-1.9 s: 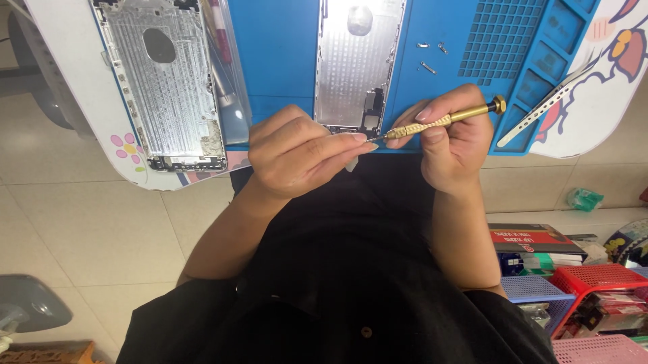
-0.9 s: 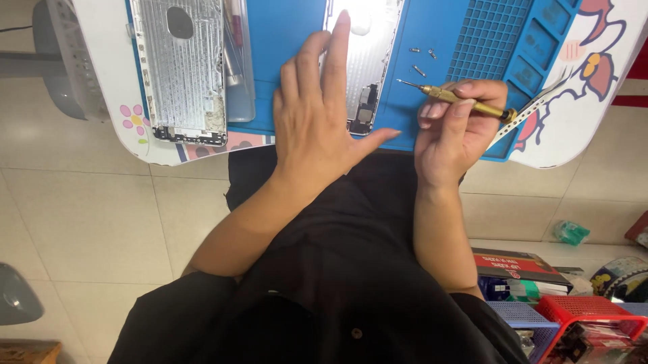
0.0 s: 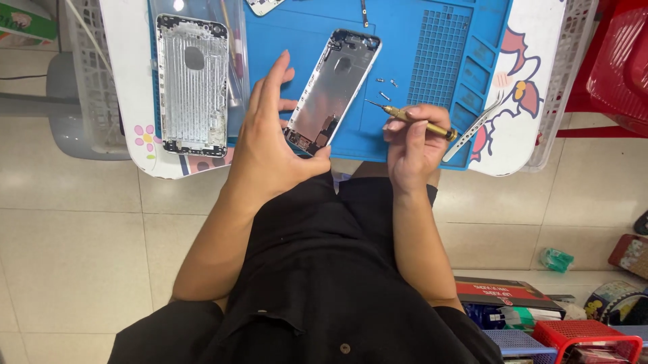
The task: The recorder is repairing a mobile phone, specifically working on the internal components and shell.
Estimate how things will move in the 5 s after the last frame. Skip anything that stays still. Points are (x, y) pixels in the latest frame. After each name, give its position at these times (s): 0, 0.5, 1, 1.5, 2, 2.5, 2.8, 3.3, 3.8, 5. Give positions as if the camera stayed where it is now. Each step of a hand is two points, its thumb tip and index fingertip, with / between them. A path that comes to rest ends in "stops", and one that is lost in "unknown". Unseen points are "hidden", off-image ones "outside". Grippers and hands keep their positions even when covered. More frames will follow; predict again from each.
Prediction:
silver phone back housing: (332, 93) (333, 110) (337, 107) (331, 114) (329, 114) (326, 114) (324, 115) stops
gold precision screwdriver: (413, 120) (410, 119) (427, 127) (388, 125) (356, 118) (342, 115) stops
left hand: (327, 153)/(283, 51) (316, 163)/(289, 65) (314, 158)/(299, 87) (311, 162)/(305, 128) stops
right hand: (421, 125)/(415, 113) (436, 127)/(411, 111) (456, 135)/(427, 123) (386, 123)/(403, 115) (348, 112)/(352, 106) (331, 116)/(332, 107) (335, 117)/(335, 108) (333, 116)/(335, 109) (335, 118)/(333, 110) (347, 123)/(343, 113)

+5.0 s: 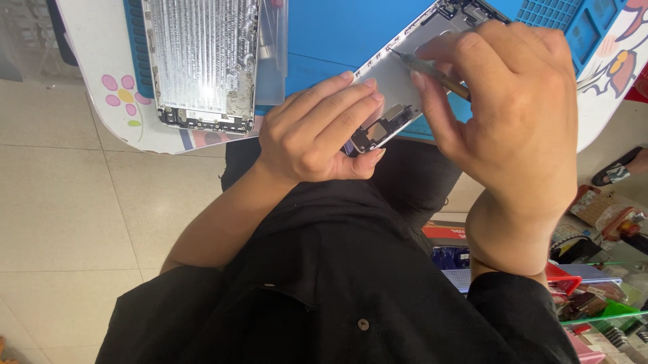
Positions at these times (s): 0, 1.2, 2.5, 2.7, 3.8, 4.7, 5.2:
silver phone back housing: (407, 79) (406, 76) (403, 79) (404, 80) (424, 66) (426, 71) (422, 60)
gold precision screwdriver: (446, 81) (448, 82) (440, 84) (445, 80) (472, 86) (481, 94) (521, 118)
left hand: (385, 144)/(374, 91) (386, 143)/(373, 94) (385, 142)/(374, 95) (387, 143)/(374, 94) (390, 139)/(373, 99) (381, 144)/(366, 123) (386, 142)/(367, 113)
right hand: (445, 90)/(451, 78) (428, 79)/(439, 59) (421, 81)/(427, 66) (413, 64)/(434, 64) (461, 81)/(475, 81) (467, 88)/(486, 82) (516, 120)/(532, 113)

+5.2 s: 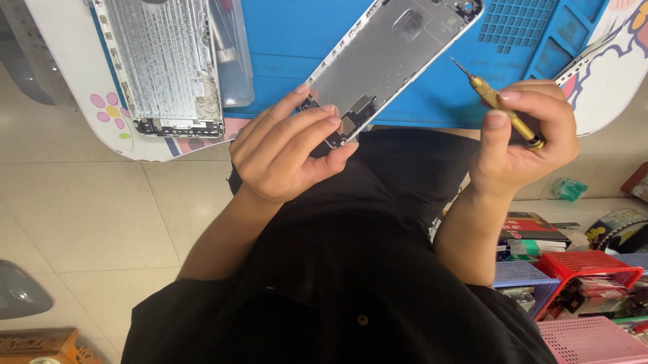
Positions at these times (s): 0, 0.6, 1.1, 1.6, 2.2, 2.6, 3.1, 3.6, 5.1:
silver phone back housing: (386, 57) (395, 55) (392, 42) (332, 25) outside (340, 6) stops
gold precision screwdriver: (498, 104) (519, 111) (510, 119) (508, 116) (466, 92) (451, 80) (449, 90) (437, 91) (439, 93)
left hand: (356, 142)/(333, 116) (348, 129)/(343, 122) (334, 109)/(334, 107) (354, 101)/(354, 100) (341, 103)/(376, 81) (363, 86)/(352, 53) (381, 93)/(366, 66) (375, 85)/(365, 65) (373, 97)/(365, 80)
right hand: (491, 107)/(512, 98) (523, 126)/(533, 107) (513, 128)/(518, 115) (510, 125)/(516, 115) (474, 87)/(477, 89) (457, 76)/(463, 75) (446, 87)/(449, 83) (431, 87)/(436, 86) (448, 87)/(444, 85)

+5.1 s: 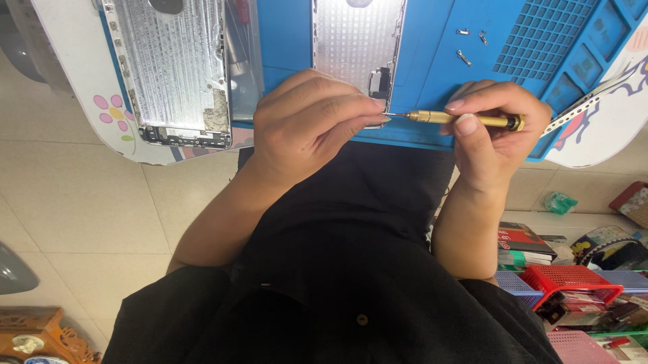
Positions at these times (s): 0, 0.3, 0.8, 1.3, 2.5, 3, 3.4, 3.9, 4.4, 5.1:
silver phone back housing: (356, 36) (356, 36) (356, 36) (356, 36) (356, 36) (364, 29) (363, 23) (363, 24) (362, 27) (362, 30)
gold precision screwdriver: (454, 118) (455, 118) (456, 119) (457, 119) (424, 94) (400, 75) (396, 68) stops
left hand: (384, 121)/(378, 105) (383, 121)/(379, 107) (386, 121)/(382, 107) (386, 117)/(382, 106) outside/(291, 1) (299, 20)/(316, 25) (299, 4)/(318, 16) outside/(318, 8) outside/(314, 10) (299, 9)/(318, 14)
right hand: (464, 115)/(459, 110) (467, 115)/(462, 103) (466, 115)/(462, 106) (467, 116)/(464, 105) (414, 93)/(426, 90) (390, 68)/(397, 62) (383, 63)/(389, 54) (381, 67)/(387, 60) (379, 67)/(387, 62) (378, 65)/(385, 53)

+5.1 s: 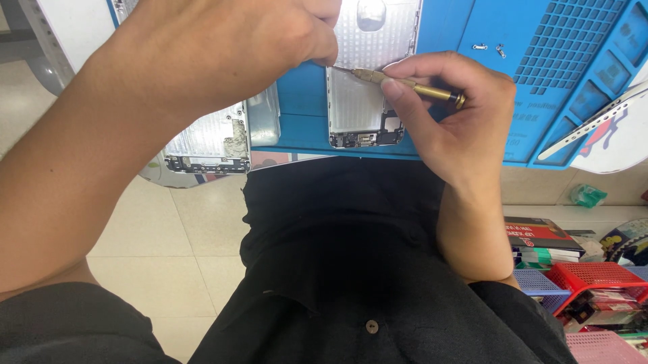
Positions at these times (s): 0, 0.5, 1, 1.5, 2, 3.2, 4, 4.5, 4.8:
gold precision screwdriver: (403, 85) (400, 83) (398, 84) (399, 83) (396, 81) (402, 79) (446, 95) (510, 136) (484, 142)
left hand: (307, 33)/(326, 36) (306, 33)/(325, 36) (306, 34)/(325, 38) (302, 40)/(323, 44) (296, 43)/(321, 42) (307, 34)/(316, 41) (284, 49)/(299, 47) (355, 226)/(361, 215) (370, 204)/(376, 187)
right hand: (389, 82)/(395, 69) (385, 79)/(397, 73) (385, 74)/(396, 82) (381, 77)/(396, 73) (381, 73)/(400, 71) (386, 74)/(401, 71) (438, 80)/(458, 90) (514, 143)/(524, 134) (496, 150)/(489, 133)

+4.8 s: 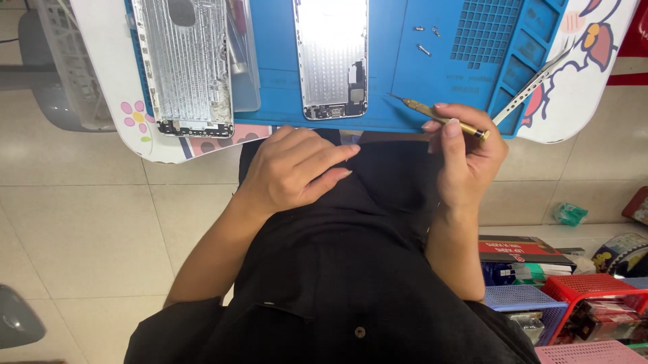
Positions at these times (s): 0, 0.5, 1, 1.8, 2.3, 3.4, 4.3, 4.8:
gold precision screwdriver: (440, 115) (367, 78) (358, 74) (459, 84) (442, 84) stops
left hand: (350, 172)/(353, 151) (363, 157)/(352, 138) (362, 160)/(349, 141) (378, 105)/(366, 80) (377, 106)/(367, 88) (373, 105)/(361, 100) stops
right hand: (450, 119)/(444, 108) (364, 87)/(362, 74) (357, 86)/(352, 64) (493, 84)/(461, 81) (466, 80)/(439, 75) (459, 84)/(436, 79) (469, 86)/(444, 79) (468, 81)/(439, 85)

